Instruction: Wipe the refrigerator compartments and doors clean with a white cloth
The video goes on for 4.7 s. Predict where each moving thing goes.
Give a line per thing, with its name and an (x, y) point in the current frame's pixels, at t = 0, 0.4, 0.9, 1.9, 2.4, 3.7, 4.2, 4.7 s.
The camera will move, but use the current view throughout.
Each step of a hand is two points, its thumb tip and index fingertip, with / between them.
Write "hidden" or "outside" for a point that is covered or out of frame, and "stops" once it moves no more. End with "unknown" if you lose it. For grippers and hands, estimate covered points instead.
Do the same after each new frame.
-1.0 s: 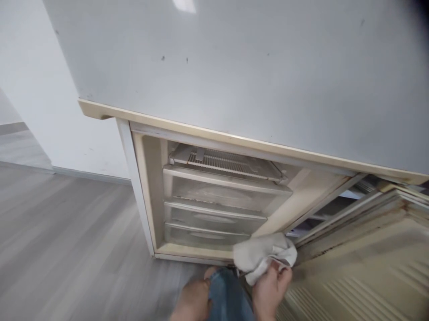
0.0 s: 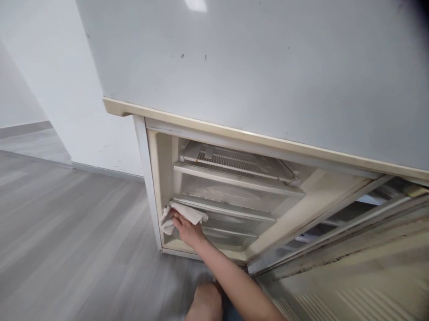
white cloth: (181, 215) (196, 221) (224, 223) (191, 219) (247, 228) (190, 228) (213, 239) (244, 254)
left hand: (220, 307)/(222, 293) (219, 304)/(217, 292) (223, 303)/(221, 292) (217, 300)/(218, 291) (217, 293)/(216, 285) unknown
right hand: (179, 224)/(171, 221) (196, 228)/(188, 224) (221, 230)/(218, 222) (186, 228)/(180, 219) (244, 238)/(237, 228) (191, 237)/(186, 229) unknown

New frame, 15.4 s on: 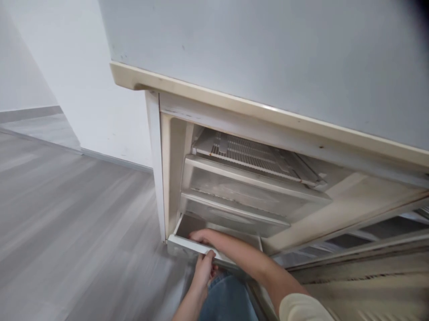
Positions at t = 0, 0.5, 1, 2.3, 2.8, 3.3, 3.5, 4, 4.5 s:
white cloth: hidden hidden hidden (198, 247) (254, 259) (245, 262) (232, 260) (228, 253) (229, 246)
shallow clear plastic freezer drawer: (214, 246) (217, 247) (216, 246) (220, 242) (218, 245) (225, 257) stops
left hand: (213, 251)/(213, 253) (213, 251)/(213, 253) (215, 261)/(212, 257) (224, 270)/(222, 261) (219, 263)/(220, 260) (216, 239)/(215, 233) (210, 237)/(209, 234) (199, 239)/(199, 224) (201, 237)/(202, 229)

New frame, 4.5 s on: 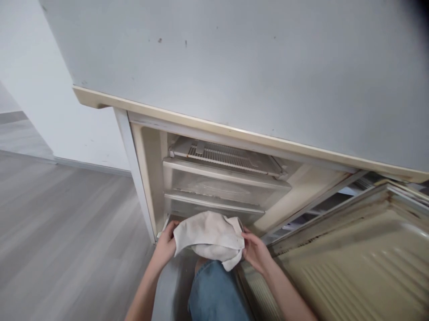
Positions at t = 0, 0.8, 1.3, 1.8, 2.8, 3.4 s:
white cloth: (210, 237) (200, 243) (210, 239) (209, 233) (206, 227) (201, 231)
left hand: (185, 233)/(186, 226) (168, 244)/(177, 229) (174, 234)/(180, 230) (173, 227)/(174, 225) (168, 226)/(171, 218) (168, 225)/(166, 219)
right hand: (238, 235)/(232, 224) (225, 229)/(224, 216) (243, 225)/(242, 222) (249, 223)/(249, 220) (242, 218)/(242, 217) (239, 221)/(235, 214)

